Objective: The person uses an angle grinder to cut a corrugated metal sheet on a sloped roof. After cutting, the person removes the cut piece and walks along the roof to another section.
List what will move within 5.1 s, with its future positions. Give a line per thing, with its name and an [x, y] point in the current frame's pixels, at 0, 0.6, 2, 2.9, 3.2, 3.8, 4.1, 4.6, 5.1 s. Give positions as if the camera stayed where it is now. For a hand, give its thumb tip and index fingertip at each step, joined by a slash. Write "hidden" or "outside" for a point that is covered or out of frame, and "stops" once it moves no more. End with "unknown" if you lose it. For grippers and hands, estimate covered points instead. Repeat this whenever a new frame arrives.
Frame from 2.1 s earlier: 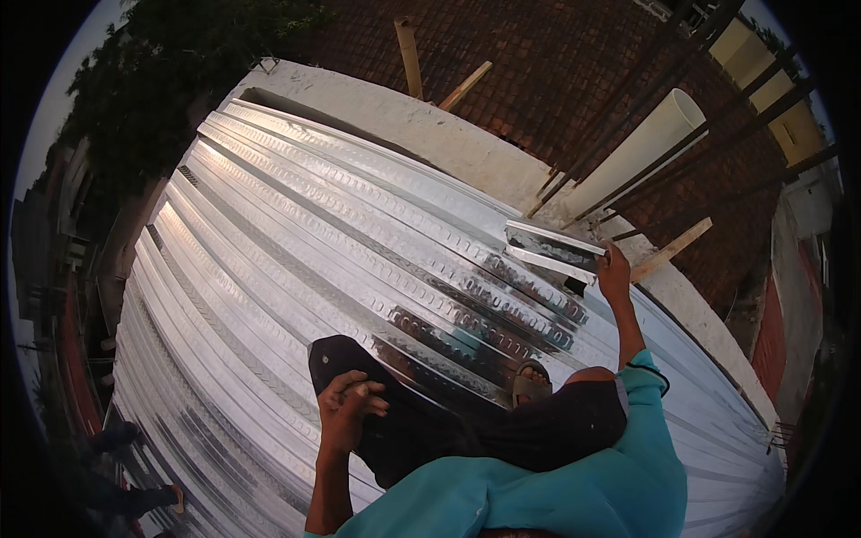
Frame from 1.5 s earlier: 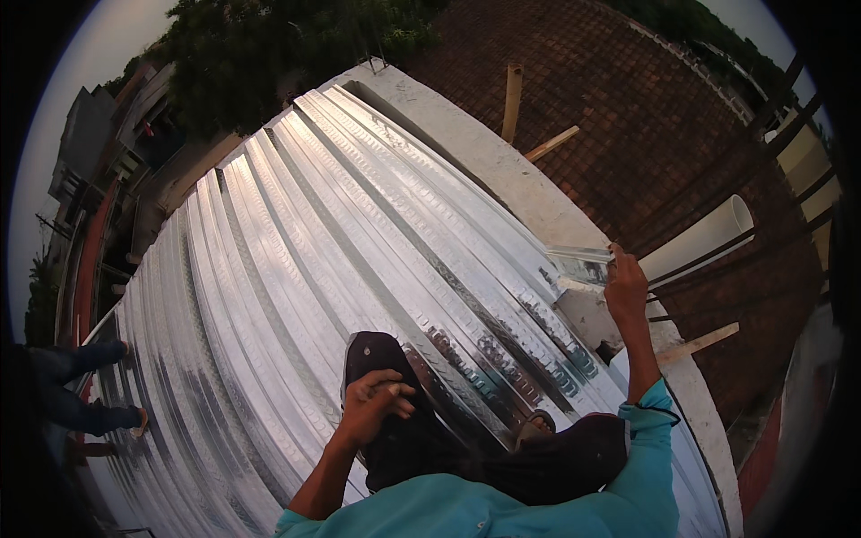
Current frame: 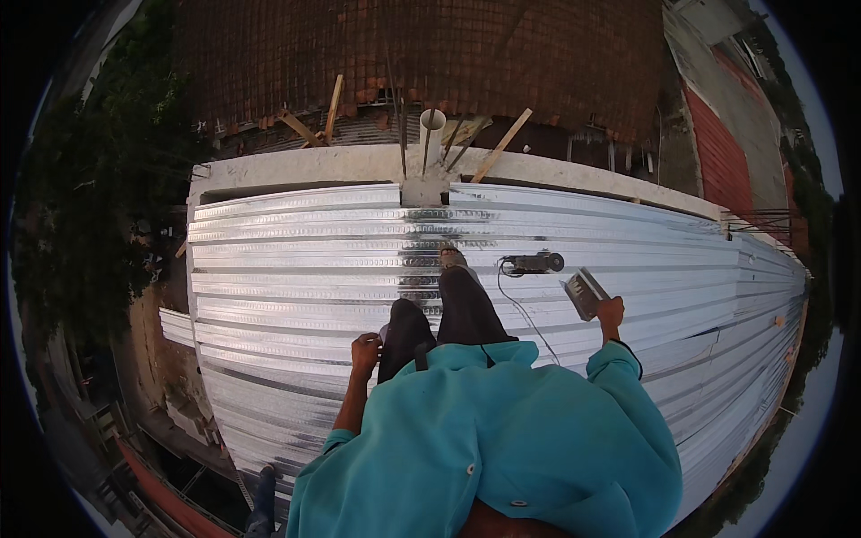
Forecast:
small cut metal piece: [584, 293] [536, 446] [562, 406] [551, 401] [547, 399] hidden hidden hidden hidden
left hand: [378, 340]/[377, 336] [346, 279]/[347, 274] [463, 315]/[459, 307] [488, 302]/[479, 291] [449, 222]/[438, 207] [499, 98]/[444, 69] [522, 75]/[469, 45] [545, 54]/[535, 71] [558, 61]/[549, 75]
right hand: [602, 303]/[607, 304] [546, 454]/[553, 456] [555, 421]/[552, 421] [514, 416]/[513, 413] [550, 409]/[548, 410] [560, 380]/[562, 381] [573, 338]/[577, 337] [597, 270]/[602, 265] [591, 267]/[596, 262]

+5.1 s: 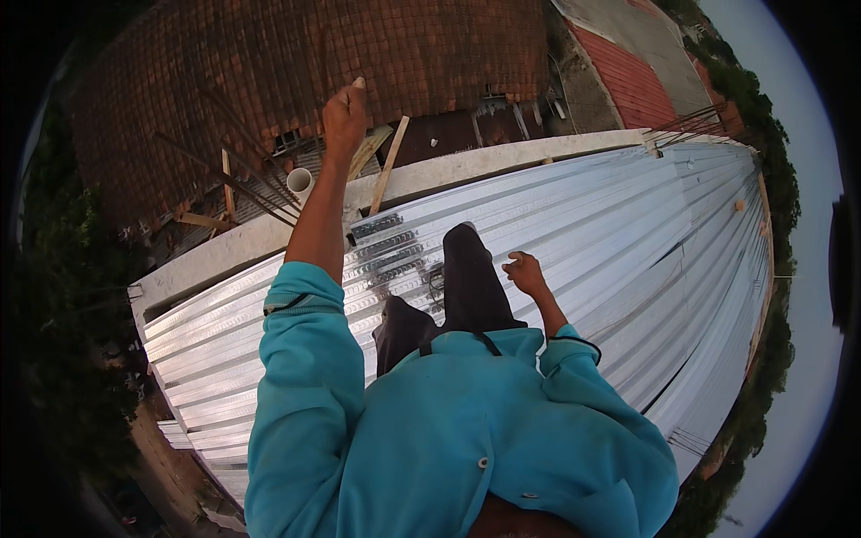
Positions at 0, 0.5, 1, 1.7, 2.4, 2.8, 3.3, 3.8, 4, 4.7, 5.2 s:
wooden plank: [389, 164] [389, 164] [389, 164] [386, 160] [389, 174] [388, 172] [388, 170] [399, 146] [407, 143] [427, 98] [412, 68]
thin small stick: hidden hidden hidden hidden hidden [405, 193] [418, 208] [417, 209] hidden hidden hidden
left hand: [362, 81]/[365, 98] [378, 82]/[373, 92] [331, 95]/[338, 103] [286, 120]/[306, 129] [332, 126]/[324, 144] [422, 199]/[412, 193] [420, 216]/[420, 218] [420, 217]/[420, 219] [418, 216]/[419, 218] [422, 207]/[416, 209] [408, 187]/[392, 185]
right hand: [503, 266]/[509, 257] [499, 133]/[501, 125] [421, 87]/[415, 83] [397, 149]/[390, 148] [395, 162]/[389, 161] [394, 159]/[388, 160] [395, 156]/[388, 157] [429, 99]/[418, 100] [448, 95]/[438, 96] [459, 79]/[449, 77] [419, 67]/[415, 67]

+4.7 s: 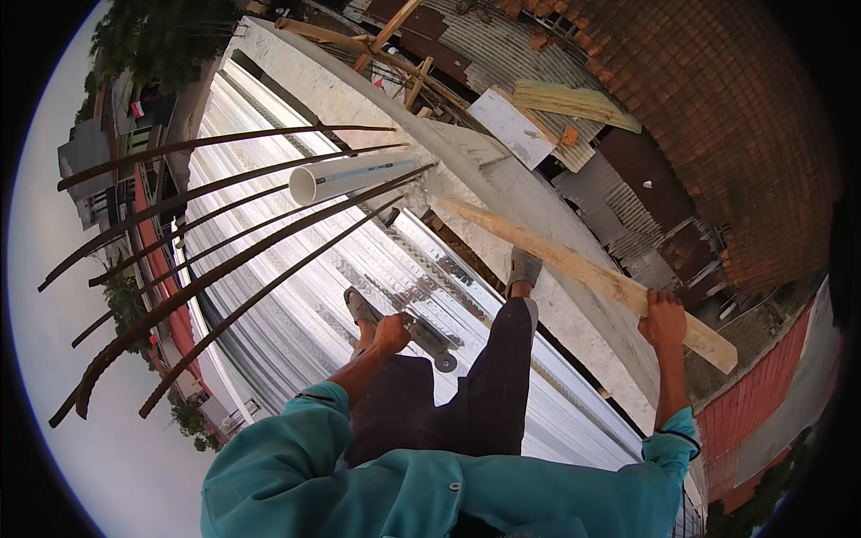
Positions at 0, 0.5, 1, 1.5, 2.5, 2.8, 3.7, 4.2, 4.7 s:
wooden plank: [592, 276] [559, 411] [328, 403] [238, 334] [198, 308] [186, 306] [174, 307] [165, 268] [165, 268]
left hand: [405, 331]/[408, 319] [364, 348]/[369, 318] [321, 376]/[324, 366] [289, 351]/[298, 347] [250, 431]/[256, 430] [189, 377]/[193, 374] [200, 349]/[205, 348] [188, 320]/[191, 319] [158, 283]/[162, 280]
right hand: [648, 315]/[651, 295] [600, 300]/[603, 286] [498, 363]/[507, 339] [291, 339]/[292, 315] [215, 311]/[220, 297] [205, 308]/[207, 294] [196, 307]/[192, 299] [201, 290]/[208, 287] [197, 290]/[204, 290]

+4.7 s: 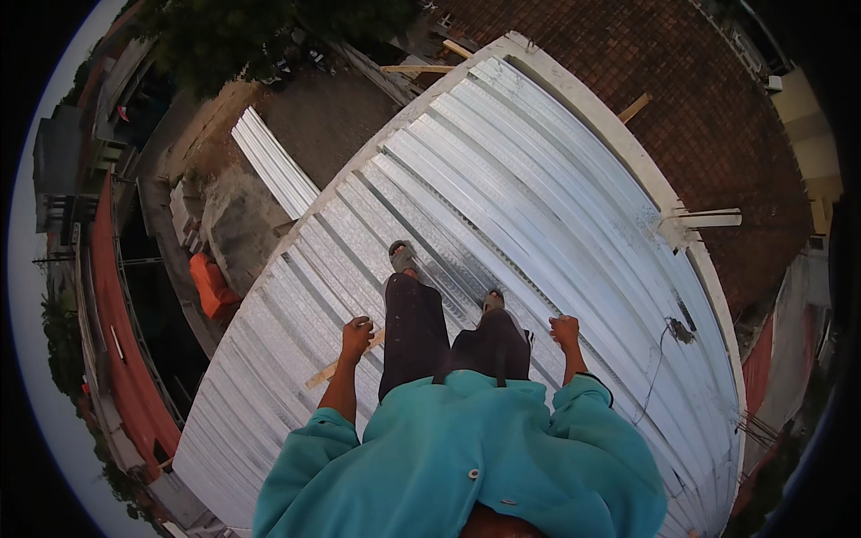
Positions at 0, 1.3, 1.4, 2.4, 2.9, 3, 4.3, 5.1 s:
large corrugated metal sheet: [592, 235] [592, 235] [592, 235] [592, 235] [592, 235] [592, 235] [592, 235] [522, 172]
thin small stick: hidden hidden hidden hidden [366, 125] [368, 128] hidden [442, 96]
left hand: [372, 322]/[369, 318] [310, 56]/[300, 60] [326, 38]/[316, 43] [304, 86]/[298, 90] [366, 121]/[360, 123] [369, 124]/[363, 126] [405, 87]/[400, 87] [449, 101]/[445, 107]
right hand: [549, 319]/[555, 320] [473, 252]/[467, 256] [471, 259]/[466, 263] [472, 231]/[466, 233] [461, 252]/[452, 255] [460, 252]/[451, 256] [453, 252]/[446, 251] [452, 257]/[448, 246]

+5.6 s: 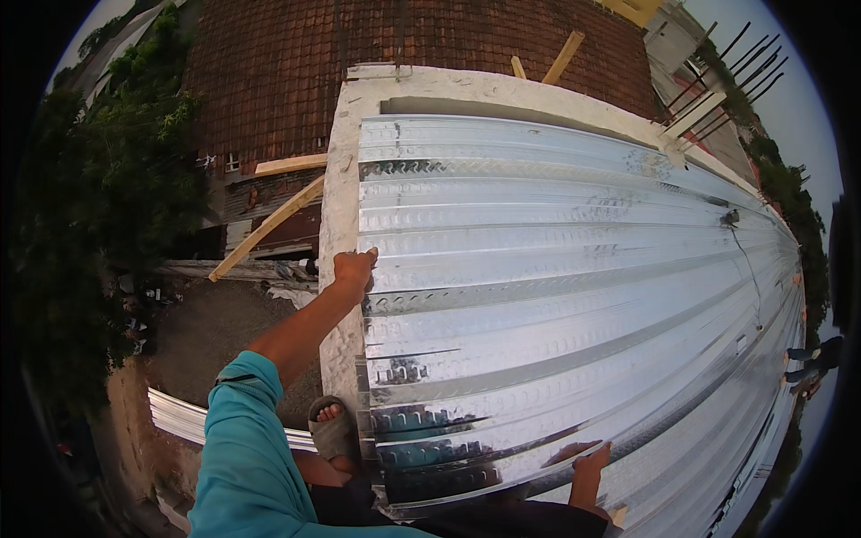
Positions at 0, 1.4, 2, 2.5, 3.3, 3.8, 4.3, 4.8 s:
large corrugated metal sheet: [592, 256] [582, 253] [591, 248] [571, 232] [611, 253] [608, 255] [617, 240] [617, 228]
left hand: [375, 249]/[370, 263] [353, 229]/[350, 242] [378, 175]/[369, 180] [361, 142]/[352, 157] [365, 209]/[368, 216] [344, 140]/[341, 145] [357, 182]/[345, 177] [350, 317]/[357, 329]
right hand: [613, 445]/[595, 441] [605, 439]/[591, 435] [607, 441]/[596, 439] [606, 433]/[593, 432] [599, 431]/[588, 428] [587, 411]/[574, 404] [585, 402]/[572, 400] [582, 399]/[566, 401]

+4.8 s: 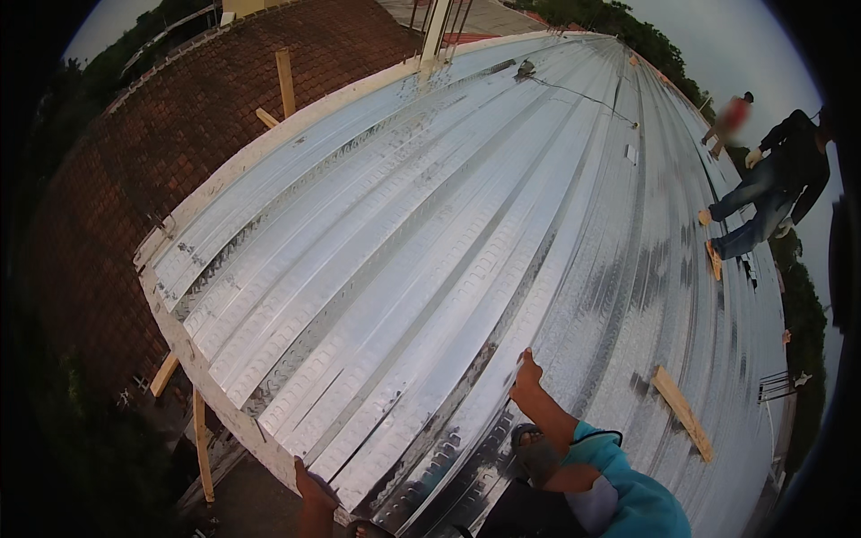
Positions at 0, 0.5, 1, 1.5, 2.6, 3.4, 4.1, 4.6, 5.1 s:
wooden plank: [683, 412] [683, 412] [683, 412] [683, 412] [683, 412] [683, 412] [683, 412] [683, 412] [712, 408]
large corrugated metal sheet: [424, 195] [432, 198] [447, 184] [394, 326] [330, 281] [431, 185] stops
left hand: [301, 460]/[316, 459] [288, 456]/[300, 463] [311, 477]/[320, 479] [326, 476]/[337, 488] [342, 518]/[351, 523] [323, 521]/[327, 521] outside outside [691, 493]/[691, 433]
right hand: [527, 348]/[516, 359] [523, 347]/[513, 355] [505, 346]/[498, 361] [500, 353]/[513, 362] [387, 462]/[355, 437] [388, 490]/[387, 474] [744, 392]/[743, 397] [750, 408]/[747, 420] [782, 309]/[770, 317]

